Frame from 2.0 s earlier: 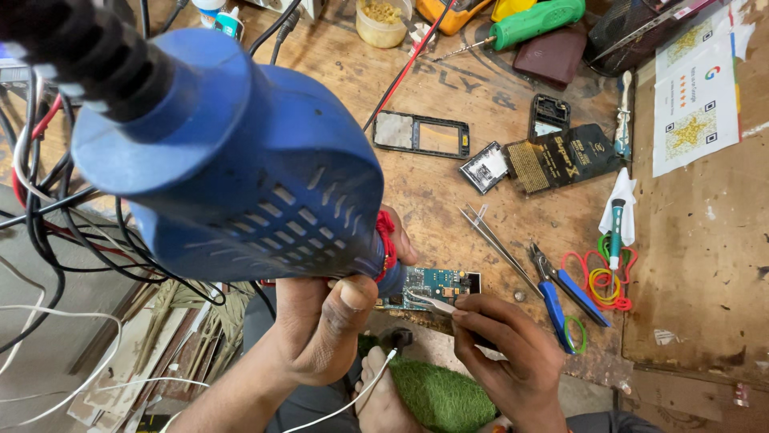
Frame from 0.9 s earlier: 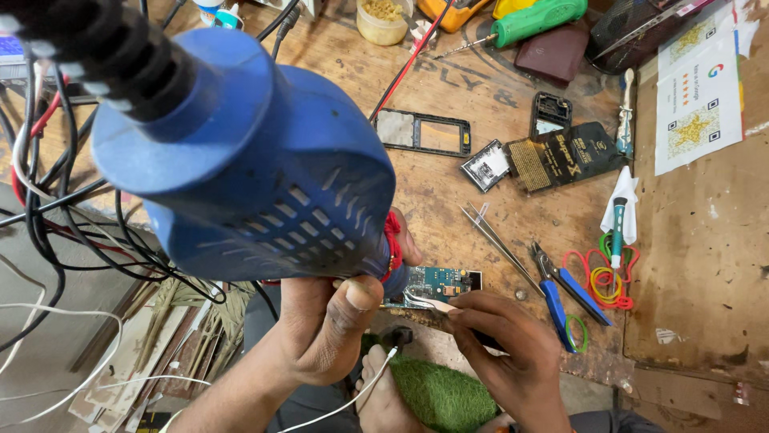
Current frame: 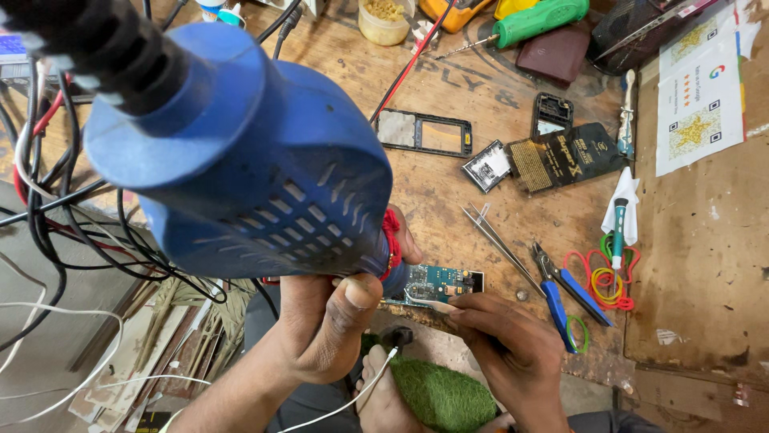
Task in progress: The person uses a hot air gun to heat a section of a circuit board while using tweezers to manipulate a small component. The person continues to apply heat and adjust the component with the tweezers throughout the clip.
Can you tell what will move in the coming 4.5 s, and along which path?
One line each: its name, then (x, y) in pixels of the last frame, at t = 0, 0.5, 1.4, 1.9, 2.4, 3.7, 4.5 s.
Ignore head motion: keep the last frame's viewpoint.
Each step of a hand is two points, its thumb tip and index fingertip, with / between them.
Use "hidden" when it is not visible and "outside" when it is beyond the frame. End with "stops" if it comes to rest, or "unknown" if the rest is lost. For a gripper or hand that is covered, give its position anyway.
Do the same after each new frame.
blue hot air gun: (256, 165) (262, 171) (237, 174) (240, 170) (245, 172) (224, 164) (277, 183)
left hand: (362, 298)/(375, 241) (370, 290)/(376, 239) (362, 305)/(377, 246) (361, 304)/(376, 257) (367, 301)/(382, 257) (371, 287)/(377, 222) (383, 267)/(335, 156)

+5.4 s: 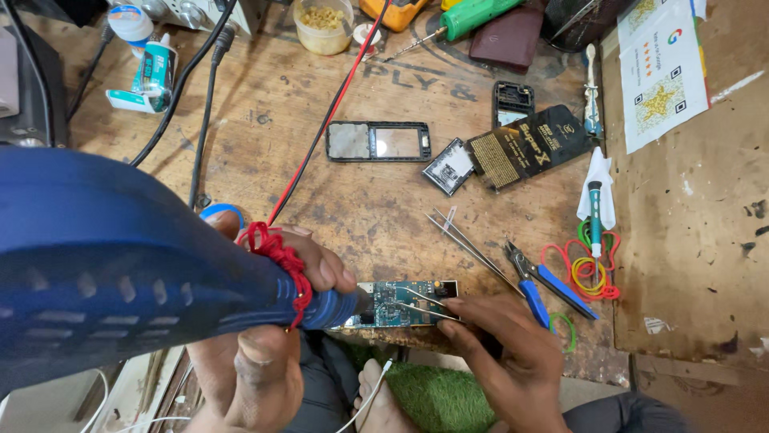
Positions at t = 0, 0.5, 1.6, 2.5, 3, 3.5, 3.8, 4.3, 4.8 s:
blue hot air gun: (114, 267) (97, 264) (128, 264) (120, 276) (118, 280) (115, 274) (118, 278) (127, 279) (121, 273)
curved metal tweezers: (448, 313) (427, 309) (424, 308) (425, 309) (424, 309) (430, 315) (426, 313) stops
left hand: (262, 342)/(223, 202) (253, 345)/(215, 207) (283, 344)/(249, 210) (276, 344)/(225, 210) (273, 350)/(229, 215) (269, 350)/(228, 211) (278, 351)/(234, 216) (279, 352)/(239, 213) (280, 352)/(231, 215)
right hand: (449, 328)/(456, 303) (428, 323)/(429, 297) (426, 321)/(426, 298) (427, 323)/(425, 299) (426, 324)/(425, 300) (433, 324)/(433, 307) (428, 325)/(429, 304) stops

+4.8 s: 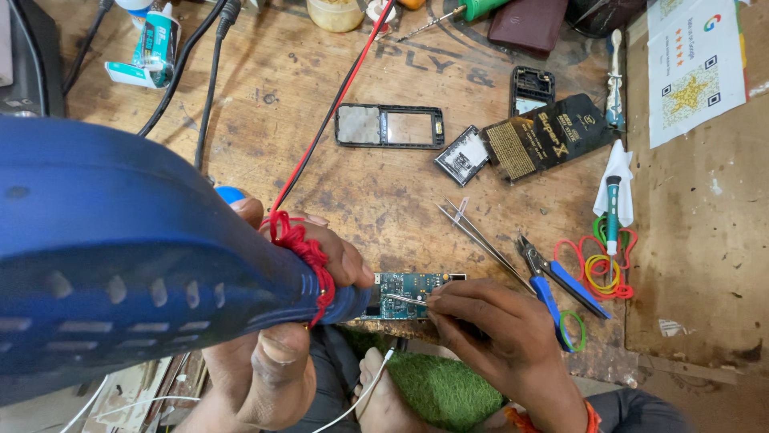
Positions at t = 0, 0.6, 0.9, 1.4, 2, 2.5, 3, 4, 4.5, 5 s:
blue hot air gun: (120, 259) (131, 265) (119, 253) (121, 258) (130, 257) (116, 263) (103, 269) (98, 282) (96, 284) (98, 289)
left hand: (290, 350)/(239, 198) (297, 347)/(256, 198) (290, 350)/(240, 194) (292, 355)/(253, 196) (299, 355)/(261, 191) (299, 346)/(265, 191) (284, 347)/(250, 201) (281, 357)/(253, 200) (281, 362)/(253, 201) (290, 358)/(247, 205)

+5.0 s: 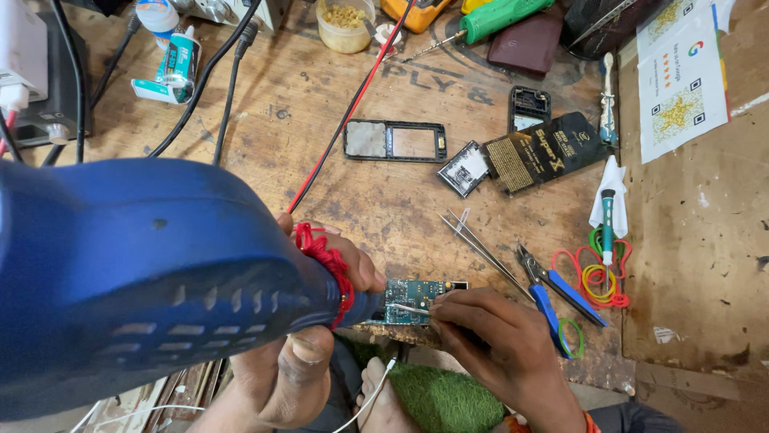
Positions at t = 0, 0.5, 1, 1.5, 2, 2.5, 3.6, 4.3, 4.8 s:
blue hot air gun: (150, 279) (156, 272) (153, 274) (158, 276) (169, 257) (166, 258) (172, 247) (168, 250) (166, 255)
left hand: (319, 346)/(276, 209) (315, 351)/(285, 214) (316, 349)/(283, 209) (321, 348)/(287, 208) (329, 343)/(329, 252) (327, 343)/(291, 203) (328, 333)/(325, 244) (324, 332)/(290, 209) (324, 335)/(290, 197)

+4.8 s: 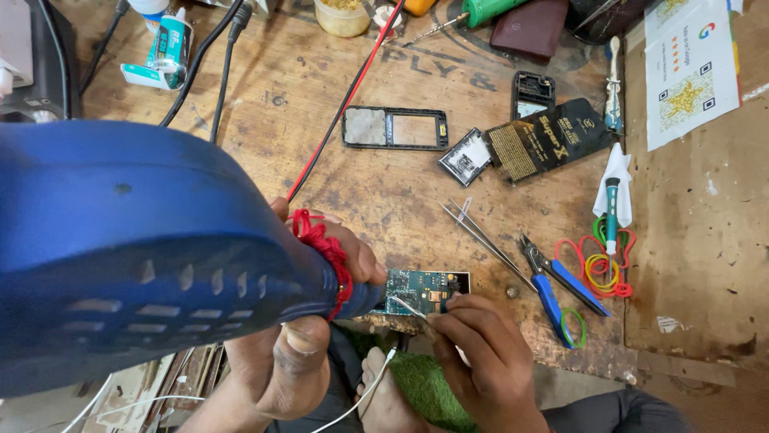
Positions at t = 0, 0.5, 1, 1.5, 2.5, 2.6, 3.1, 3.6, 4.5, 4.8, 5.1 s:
blue hot air gun: (142, 253) (143, 252) (123, 255) (142, 264) (133, 204) (136, 203) (147, 205) (143, 205) (136, 213) (142, 221) (136, 229)
curved metal tweezers: (431, 322) (426, 329) (454, 306) (451, 313) (450, 309) (449, 308) (446, 307) (444, 312) (441, 311) (441, 308) (446, 313)
left hand: (314, 337)/(279, 189) (305, 342)/(277, 196) (299, 336)/(261, 186) (306, 326)/(268, 195) (305, 310)/(272, 170) (307, 308)/(277, 163) (310, 311)/(277, 175) (308, 311)/(275, 169) (301, 307)/(269, 164) (305, 302)/(299, 187) (290, 301)/(278, 174)
right hand: (434, 330)/(436, 316) (427, 337)/(430, 325) (458, 321)/(469, 298) (444, 322)/(451, 299) (448, 321)/(455, 298) (448, 321)/(454, 298) (448, 322)/(452, 301) (446, 324)/(450, 306) (444, 321)/(447, 300) (444, 316)/(445, 300) (449, 322)/(453, 301)

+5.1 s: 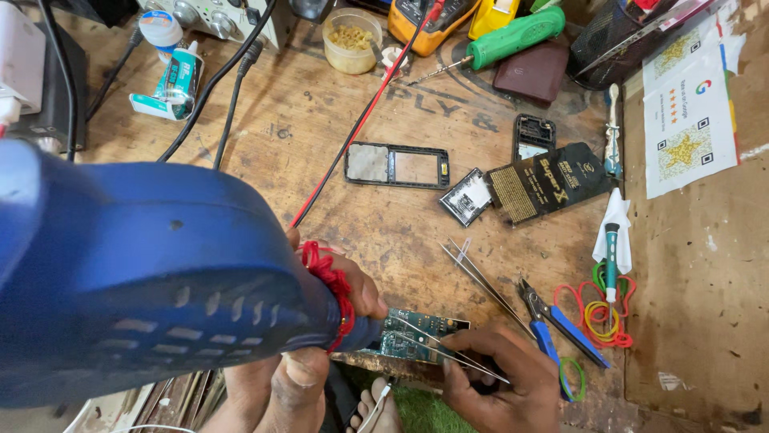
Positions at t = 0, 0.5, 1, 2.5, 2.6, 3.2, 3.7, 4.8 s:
blue hot air gun: (153, 277) (152, 307) (121, 292) (155, 258) (152, 245) (152, 244) (147, 256) (197, 215)
curved metal tweezers: (447, 352) (458, 368) (465, 341) (442, 359) (442, 358) (438, 358) (434, 366) (450, 363)
teal phone circuit board: (410, 334) (410, 334) (410, 334) (410, 334) (410, 334) (410, 334) (410, 334) (425, 334)
left hand: (299, 356)/(290, 216) (295, 383)/(285, 231) (271, 426)/(258, 226) (320, 392)/(351, 313) (317, 385)/(344, 302) (303, 374)/(314, 281) (308, 386)/(306, 252) (323, 384)/(362, 302)
right hand: (450, 361)/(454, 341) (454, 374)/(466, 361) (476, 368)/(491, 338) (443, 369)/(451, 351) (444, 367)/(451, 348) (440, 369)/(447, 348) (435, 376)/(446, 358) (448, 381)/(455, 351)

